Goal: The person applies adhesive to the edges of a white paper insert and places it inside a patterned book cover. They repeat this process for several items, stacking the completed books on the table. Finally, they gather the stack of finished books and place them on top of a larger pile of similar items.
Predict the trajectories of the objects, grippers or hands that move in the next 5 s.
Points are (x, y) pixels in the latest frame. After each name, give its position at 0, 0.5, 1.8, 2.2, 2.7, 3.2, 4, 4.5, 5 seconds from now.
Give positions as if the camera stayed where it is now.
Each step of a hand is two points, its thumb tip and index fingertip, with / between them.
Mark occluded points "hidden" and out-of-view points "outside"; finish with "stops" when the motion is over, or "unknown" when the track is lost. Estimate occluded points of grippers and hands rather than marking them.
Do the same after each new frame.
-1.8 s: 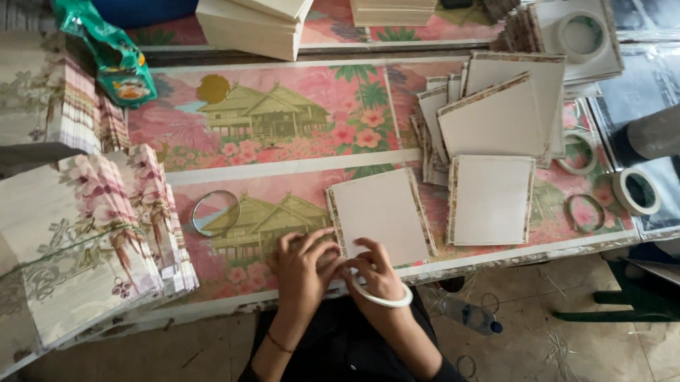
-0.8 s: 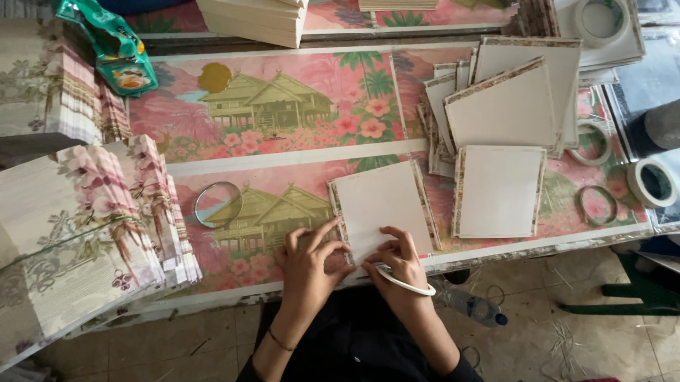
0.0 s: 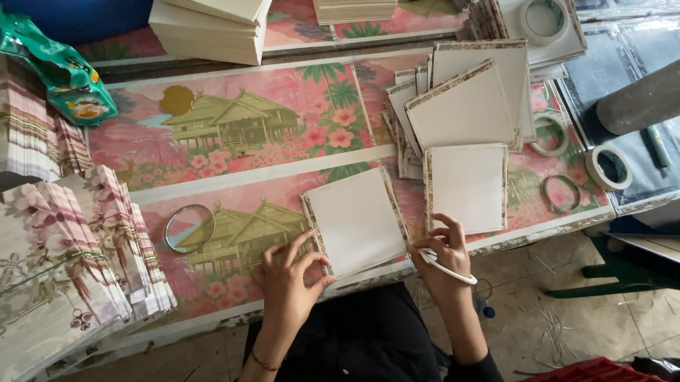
white card with patterned edges: (356, 222) (338, 218) (342, 215) (343, 221) (314, 216) (446, 144) (431, 184) (396, 163) (415, 108)
white card with patterned edges: (466, 189) (466, 189) (465, 188) (445, 188) (444, 175) hidden hidden hidden hidden
pile of white cards with patterned edges: (462, 104) (462, 104) (462, 104) (462, 104) (462, 104) (462, 104) (462, 104) (462, 104) (431, 120)
thin white tape roll: (448, 270) (416, 280) (514, 241) (514, 236) (522, 205) (516, 178) (500, 216) (549, 163) (515, 136)
left hand: (333, 280)/(325, 269) (310, 262)/(288, 227) (337, 241)/(289, 208) (331, 243)/(293, 222) (283, 236)/(281, 217) (416, 144)/(404, 130) (413, 178)/(400, 160) (379, 155)/(365, 135) (402, 108)/(372, 88)
right hand: (410, 248)/(414, 246) (384, 256)/(386, 255) (469, 211)/(515, 194) (483, 207)/(518, 186) (488, 183)/(514, 152) (485, 158)/(510, 129) (481, 186)/(499, 167) (521, 123)/(554, 110) (486, 97)/(516, 104)

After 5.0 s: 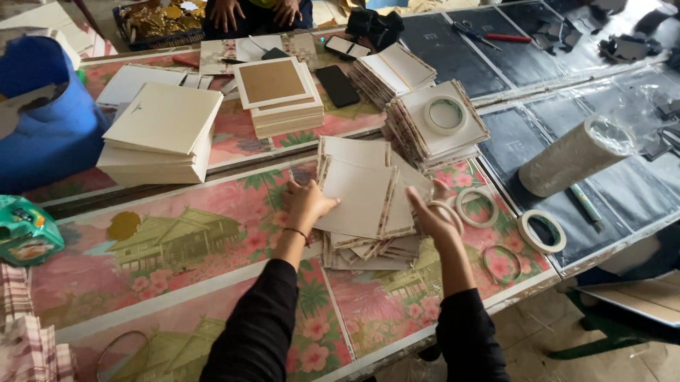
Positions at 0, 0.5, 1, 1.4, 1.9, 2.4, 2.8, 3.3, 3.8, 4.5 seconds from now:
white card with patterned edges: (353, 199) (341, 249) hidden hidden hidden hidden hidden hidden hidden hidden
pile of white cards with patterned edges: (367, 210) (343, 255) (293, 283) (284, 296) (284, 303) (271, 320) (262, 334) (269, 318) (269, 341) (260, 337)
thin white tape roll: (443, 218) (428, 268) (405, 311) (375, 309) (364, 322) (359, 339) (368, 371) (363, 360) (359, 351) (357, 378)
left hand: (339, 203)/(313, 186) (327, 249)/(292, 237) (253, 327)/(207, 245) (261, 333)/(224, 256) (265, 321)/(246, 280) (264, 334)/(233, 339) (258, 357)/(252, 335) (258, 336)/(250, 319) (255, 345)/(244, 323) outside/(192, 315)
right hand: (407, 188)/(440, 186) (369, 253)/(417, 229) (343, 327)/(393, 245) (324, 321)/(381, 251) (314, 318)/(355, 261) (313, 341)/(352, 272) (303, 334)/(330, 284) (550, 299)/(550, 278) (307, 332)/(352, 271) (306, 363)/(364, 301)

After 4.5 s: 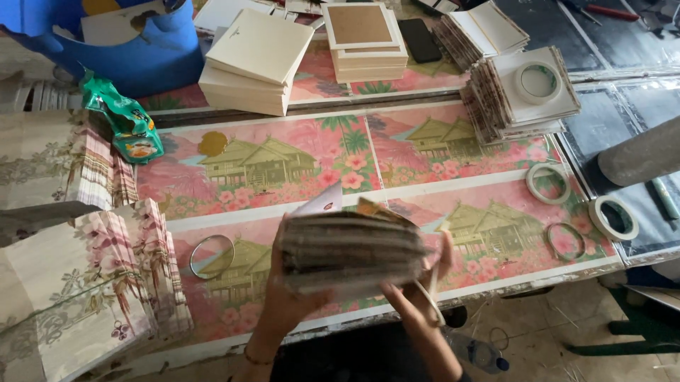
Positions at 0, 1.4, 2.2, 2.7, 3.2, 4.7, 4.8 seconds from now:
pile of white cards with patterned edges: (351, 249) (402, 138) (449, 108) (441, 109) stops
thin white tape roll: (429, 302) (492, 264) (552, 219) (504, 161) (399, 260) (408, 258) (405, 262)
white tape roll with green core: (547, 183) (547, 183) (539, 185) (433, 113) stops
green rubber band: (74, 294) (74, 294) (74, 294) (74, 294) (74, 294) (146, 309) (146, 314)
left hand: (334, 290)/(286, 222) (400, 133)/(389, 140) (424, 87)/(394, 95) (244, 245)/(242, 229) (51, 357)/(29, 336) (116, 353)/(104, 365) (120, 356)/(110, 367)
right hand: (380, 283)/(445, 238) (454, 228)/(500, 210) (524, 192)/(549, 174) (467, 140)/(507, 101) (379, 258)/(386, 225) (383, 250)/(395, 219) (380, 252)/(392, 219)

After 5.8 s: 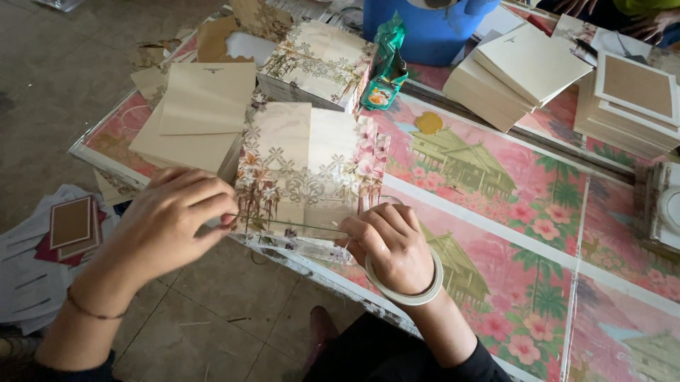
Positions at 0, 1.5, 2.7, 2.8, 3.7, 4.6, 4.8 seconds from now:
thin white tape roll: (404, 276) (392, 224) (384, 227) stops
left hand: (228, 228)/(231, 215) (354, 265)/(330, 252) (298, 276)/(290, 264) (339, 296)/(324, 275) (402, 283)/(367, 250) (402, 271)/(407, 262) (403, 273)/(409, 256)
right hand: (337, 237)/(346, 225) (338, 218)/(319, 191) (334, 209)/(314, 191) (337, 212)/(316, 192) (337, 210)/(319, 190) (341, 211)/(318, 190) (331, 215)/(322, 191)

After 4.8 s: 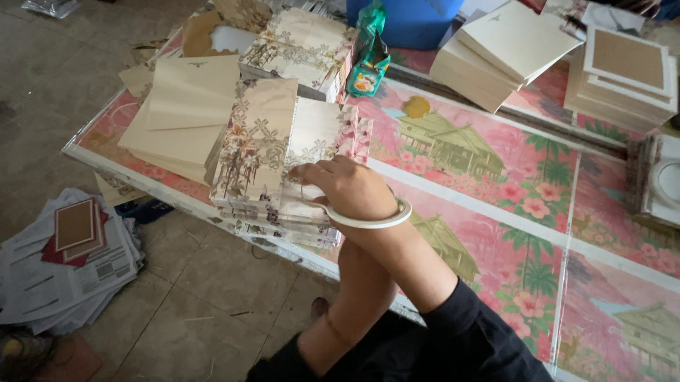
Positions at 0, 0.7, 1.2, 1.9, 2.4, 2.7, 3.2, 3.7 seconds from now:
thin white tape roll: (367, 210) (373, 228) (381, 256) (607, 239) (496, 202) (550, 264) outside (510, 373)
bundle of floral covers: (287, 149) (282, 152) (279, 156) (512, 168) (449, 131) (444, 141) stops
white card with patterned edges: hidden hidden hidden hidden hidden (449, 136) (504, 285) (504, 287)
left hand: (389, 255)/(393, 238) (160, 197)/(219, 199) (238, 159)/(226, 164) (420, 152)/(432, 109) (432, 194)/(450, 157) (422, 175)/(438, 165) (510, 338)/(516, 319) (451, 304)/(447, 299)
right hand: (312, 200)/(301, 176) (312, 200)/(305, 185) (328, 209)/(324, 185) (544, 177)/(647, 152) (481, 171)/(469, 155) (479, 240)/(525, 187) (562, 349)/(561, 337) (470, 325)/(472, 325)

